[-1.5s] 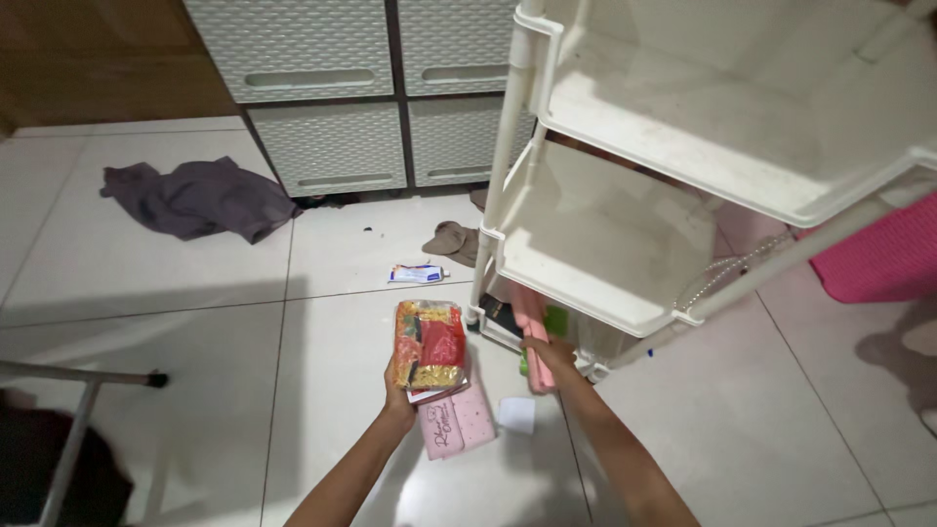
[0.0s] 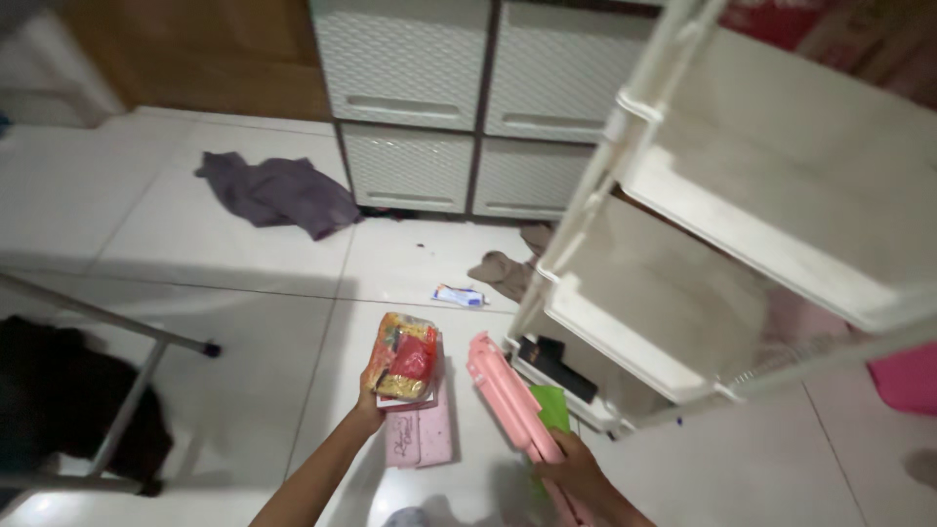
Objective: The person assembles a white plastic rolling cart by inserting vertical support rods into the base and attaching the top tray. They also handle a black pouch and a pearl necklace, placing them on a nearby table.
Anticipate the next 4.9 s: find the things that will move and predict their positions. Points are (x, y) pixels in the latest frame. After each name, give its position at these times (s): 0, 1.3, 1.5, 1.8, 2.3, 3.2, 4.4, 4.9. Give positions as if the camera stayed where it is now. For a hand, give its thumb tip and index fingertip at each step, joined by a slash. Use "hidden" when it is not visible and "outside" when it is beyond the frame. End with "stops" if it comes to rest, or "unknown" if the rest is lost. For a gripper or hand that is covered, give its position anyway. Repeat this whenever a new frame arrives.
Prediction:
red and yellow snack packet: (404, 356) outside outside hidden outside outside outside hidden
red and white box: (407, 400) outside hidden hidden hidden hidden hidden hidden

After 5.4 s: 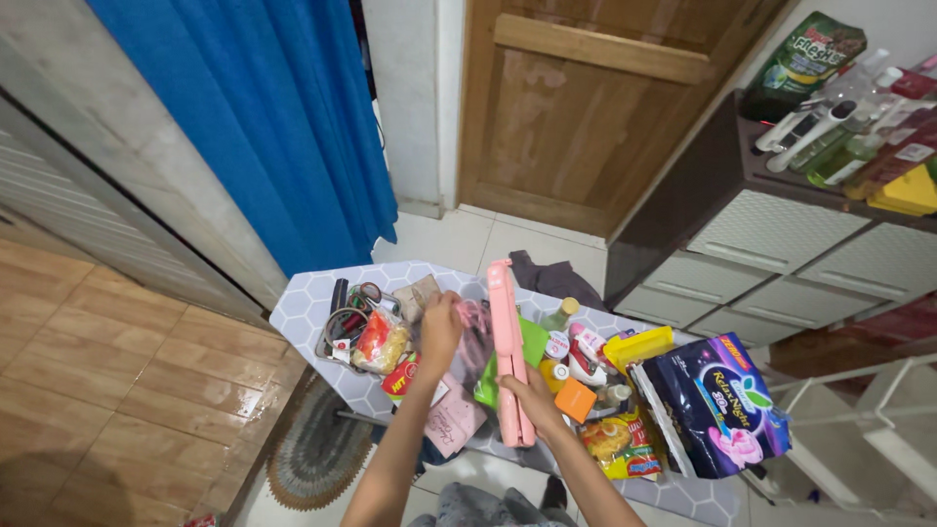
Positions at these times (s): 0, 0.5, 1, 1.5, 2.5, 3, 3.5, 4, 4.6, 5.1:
pink hair straightener: (509, 353) (493, 364) (481, 365) (492, 387) stops
bright green pouch: (524, 351) (513, 361) (511, 364) (515, 403) stops
coiled pink cord: (471, 328) (463, 323) (445, 312) (446, 336) stops
black remote control: hidden hidden hidden (781, 464) (781, 464) (781, 464) (781, 464) (813, 501) (812, 506) (779, 472)
left hand: (454, 307)/(457, 299) (458, 318)/(458, 305) (464, 326)/(461, 313) (637, 382)/(636, 379) outside (797, 489)/(791, 472) (787, 450)/(773, 423) (795, 456)/(779, 440) (795, 458)/(781, 444) (760, 480)/(749, 466)
right hand: (501, 381)/(501, 374) (482, 384)/(486, 380) (475, 413)/(502, 382) (608, 507)/(605, 490) outside outside (753, 497)/(762, 481) (747, 466)/(757, 452) (746, 472)/(753, 456) (755, 481)/(766, 469)

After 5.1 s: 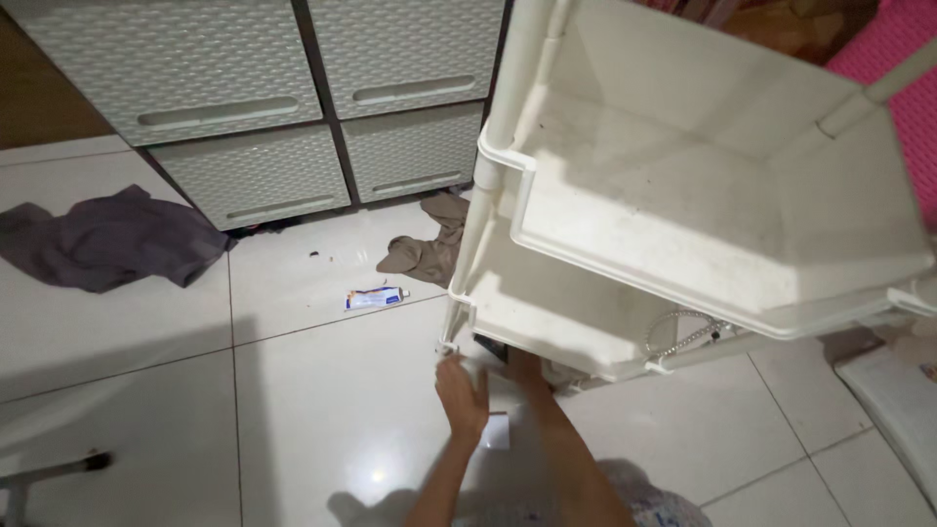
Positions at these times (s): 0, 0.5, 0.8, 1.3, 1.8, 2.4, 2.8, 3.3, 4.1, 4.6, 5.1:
small white square container: (496, 430) (476, 420) (463, 413) outside hidden hidden hidden hidden hidden hidden hidden
black remote control: (492, 347) (505, 351) (498, 371) outside hidden hidden hidden hidden hidden hidden hidden
left hand: (486, 369)/(464, 355) (494, 455)/(511, 417) (458, 436)/(472, 400) outside/(285, 515) unknown
right hand: (499, 361)/(509, 333) (503, 365)/(516, 342) (493, 391)/(506, 380) (447, 525)/(450, 466) unknown

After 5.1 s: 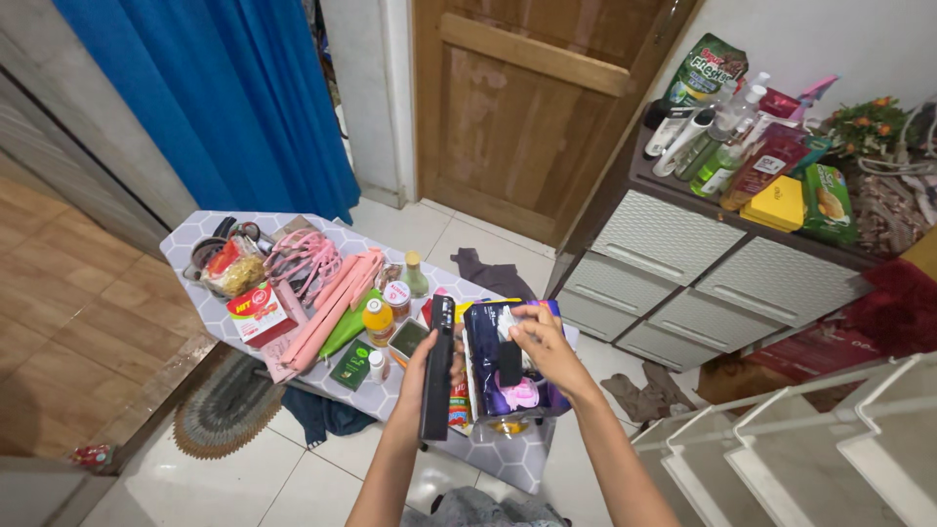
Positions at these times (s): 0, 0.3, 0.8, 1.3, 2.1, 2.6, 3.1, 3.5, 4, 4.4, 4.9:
black remote control: (438, 367) (451, 387) (463, 397) (462, 398) (465, 412) (465, 420) (454, 421) (428, 350) (405, 371) (430, 382) (428, 405)
left hand: (434, 331)/(460, 329) (449, 349)/(481, 362) (464, 363)/(498, 370) (457, 354)/(487, 388) (458, 357)/(502, 413) (455, 359)/(500, 419) (433, 350)/(494, 375) (417, 370)/(437, 347) (376, 360)/(382, 345) (357, 386)/(389, 381) (395, 407)/(406, 410)
right hand: (511, 334)/(509, 342) (484, 325)/(485, 331) (492, 298)/(504, 319) (465, 347)/(476, 320) (465, 348)/(478, 339) (469, 355)/(482, 350) (463, 360)/(476, 355) (487, 312)/(493, 333) (480, 360)/(471, 345) (491, 354)/(493, 345) (486, 346)/(484, 337)

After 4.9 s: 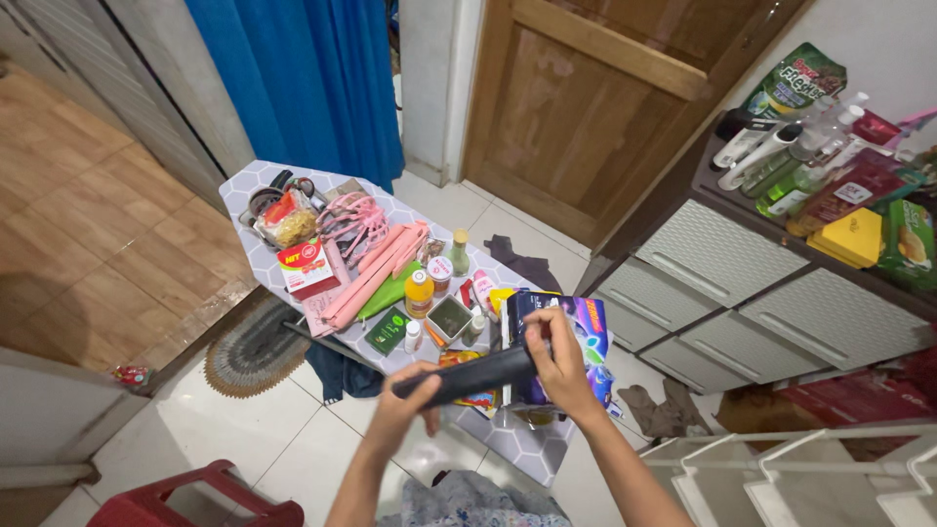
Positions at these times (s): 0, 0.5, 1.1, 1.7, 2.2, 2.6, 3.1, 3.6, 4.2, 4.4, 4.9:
black remote control: (466, 379) (381, 296) (372, 322) stops
white plastic rolling cart: (805, 480) (805, 480) (805, 480) (805, 480) (805, 480) (825, 464) (831, 452) (906, 475) (910, 508) outside outside
left hand: (433, 376)/(442, 380) (362, 313)/(367, 310) (365, 324)/(341, 312) (813, 435)/(818, 390) outside outside outside outside (800, 487)/(832, 480) (805, 494)/(835, 481) outside
right hand: (531, 332)/(530, 323) (534, 331)/(532, 318) (578, 328)/(585, 312) outside outside outside outside outside outside outside outside

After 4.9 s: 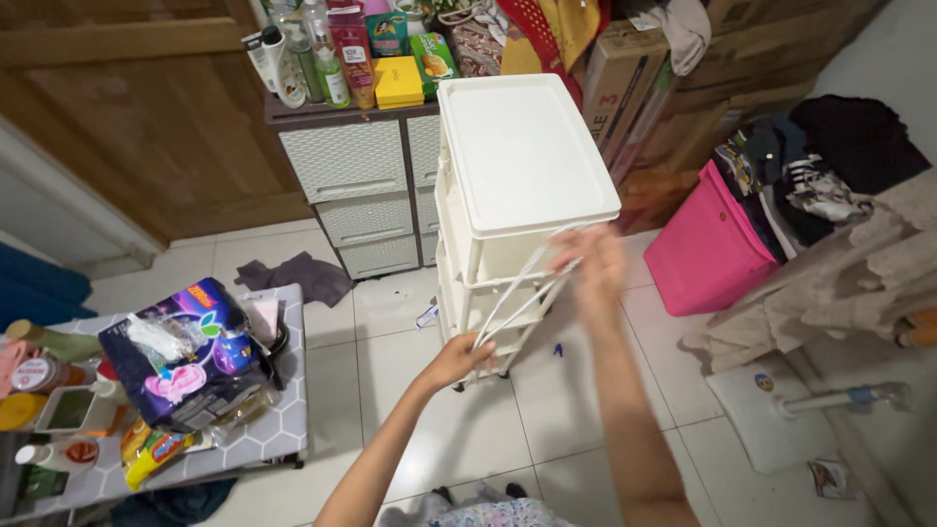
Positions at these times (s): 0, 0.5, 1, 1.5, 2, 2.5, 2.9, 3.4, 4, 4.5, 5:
pearl necklace: (520, 300) (552, 325) (506, 370) (506, 364) (490, 376) (483, 382) (479, 372) (472, 357) (482, 339) (470, 365) (454, 388)
left hand: (494, 346)/(491, 357) (446, 343)/(475, 354) (460, 329)/(503, 312) (464, 343)/(501, 318) (502, 397)/(499, 355) (495, 392)/(492, 366) (481, 376)/(478, 367) (388, 343)/(395, 348) (304, 390)/(319, 394) (398, 359)/(406, 373) (459, 399)/(441, 407)
right hand: (594, 237)/(578, 238) (682, 248)/(666, 238) (519, 369)/(518, 350) (507, 386)/(509, 364) (519, 391)/(528, 371) (507, 382)/(509, 364) (492, 355)/(500, 348) (514, 300)/(504, 309) (635, 253)/(625, 271) (525, 350)/(520, 319) (473, 362)/(463, 362)

